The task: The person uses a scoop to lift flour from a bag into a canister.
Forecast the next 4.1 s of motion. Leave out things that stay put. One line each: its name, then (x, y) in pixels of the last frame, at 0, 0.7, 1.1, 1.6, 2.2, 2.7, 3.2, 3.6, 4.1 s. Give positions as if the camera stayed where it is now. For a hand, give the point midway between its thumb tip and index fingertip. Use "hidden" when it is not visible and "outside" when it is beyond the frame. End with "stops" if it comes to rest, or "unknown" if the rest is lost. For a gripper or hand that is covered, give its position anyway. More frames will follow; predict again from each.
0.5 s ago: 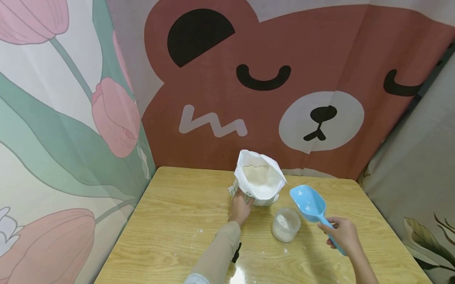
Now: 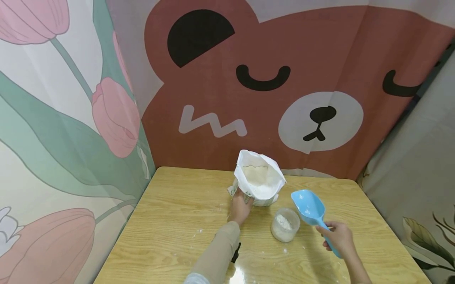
light blue plastic scoop: (312, 212) (309, 217) (308, 219) (308, 222) (308, 222) (309, 222) (310, 224) (310, 224) hidden
right hand: (321, 228) (318, 232) (316, 233) (315, 235) (317, 236) stops

